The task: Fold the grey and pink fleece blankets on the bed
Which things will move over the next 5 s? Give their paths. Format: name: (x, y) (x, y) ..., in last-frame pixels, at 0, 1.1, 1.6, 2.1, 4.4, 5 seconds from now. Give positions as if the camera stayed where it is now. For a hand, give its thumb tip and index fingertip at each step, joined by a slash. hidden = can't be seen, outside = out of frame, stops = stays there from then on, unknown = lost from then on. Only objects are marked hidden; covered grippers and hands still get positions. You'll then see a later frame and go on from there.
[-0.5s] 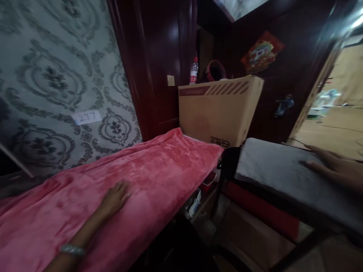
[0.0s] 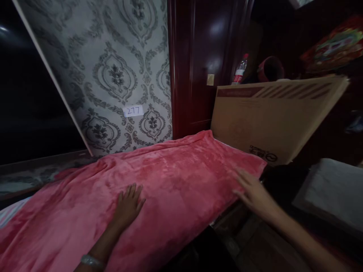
pink fleece blanket: (145, 198) (147, 191) (150, 186) hidden (166, 178) (174, 170)
left hand: (141, 199)/(141, 187) (65, 188)/(63, 192) (61, 183)/(53, 189) unknown
right hand: (234, 188)/(228, 172) (159, 184)/(157, 177) (160, 184)/(156, 177) (161, 184)/(158, 177) (210, 151)/(205, 148) (225, 143)/(226, 146)

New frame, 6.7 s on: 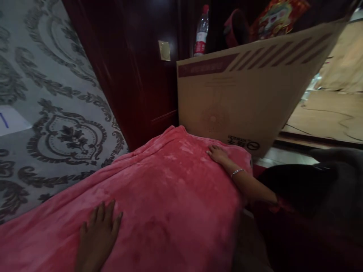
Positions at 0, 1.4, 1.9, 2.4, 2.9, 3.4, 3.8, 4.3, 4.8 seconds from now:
pink fleece blanket: (139, 212) (134, 263) (134, 263) (134, 263) (134, 266) outside outside outside outside
right hand: (207, 151)/(208, 147) (208, 174)/(208, 165) unknown

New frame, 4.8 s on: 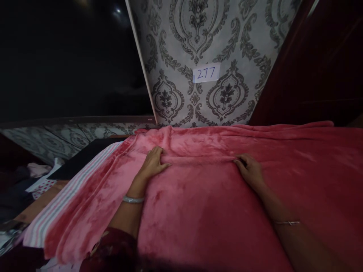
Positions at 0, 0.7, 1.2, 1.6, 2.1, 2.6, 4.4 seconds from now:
pink fleece blanket: (210, 189) (211, 188) (208, 188) (212, 183) (215, 183) (210, 189) (215, 179)
left hand: (171, 163)/(165, 155) (167, 160)/(165, 162) (164, 154)/(163, 157) (171, 160)/(170, 162) (170, 163)/(169, 165) (160, 151)/(158, 154) (152, 161)/(153, 162)
right hand: (234, 159)/(232, 160) (235, 158)/(234, 159) (237, 158)/(236, 161) (236, 163)/(234, 165) (234, 162)/(232, 163) (235, 154)/(232, 157) outside/(356, 153)

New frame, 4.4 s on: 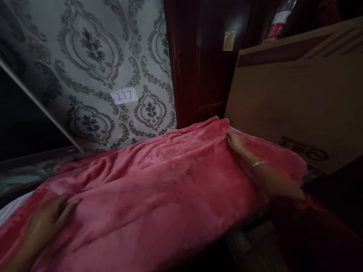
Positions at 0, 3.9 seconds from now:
pink fleece blanket: (162, 189) (158, 207)
left hand: (75, 206)/(80, 206) outside
right hand: (227, 138)/(223, 137) (222, 239)/(211, 235)

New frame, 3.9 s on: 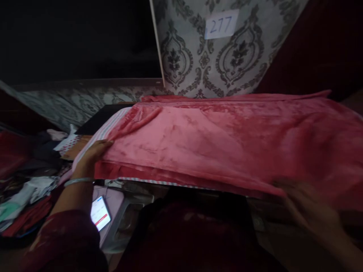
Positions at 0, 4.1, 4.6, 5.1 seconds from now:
pink fleece blanket: (224, 144) (204, 142) (206, 140) (204, 138)
left hand: (117, 141)/(113, 145) (116, 155)/(111, 159) (131, 121)/(126, 127) (137, 111)/(135, 112)

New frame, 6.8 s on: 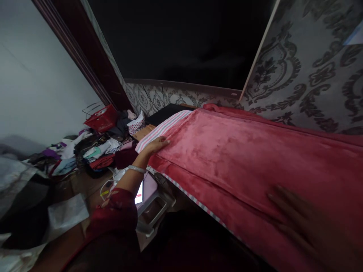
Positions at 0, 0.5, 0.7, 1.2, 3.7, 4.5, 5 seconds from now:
pink fleece blanket: (252, 166) (260, 168) (262, 167) (266, 169) (259, 162) (249, 159) (228, 149)
left hand: (172, 143)/(167, 141) (168, 143)/(164, 143) (167, 145)/(164, 143) (171, 139)/(167, 141) (196, 110)/(193, 112) (185, 124)/(180, 128) (171, 139)/(168, 145)
right hand: (287, 224)/(277, 202) (281, 212)/(261, 195) (281, 215)/(261, 197) (280, 210)/(265, 194) (202, 175)/(193, 159) (202, 177)/(194, 163) (209, 117)/(208, 111)

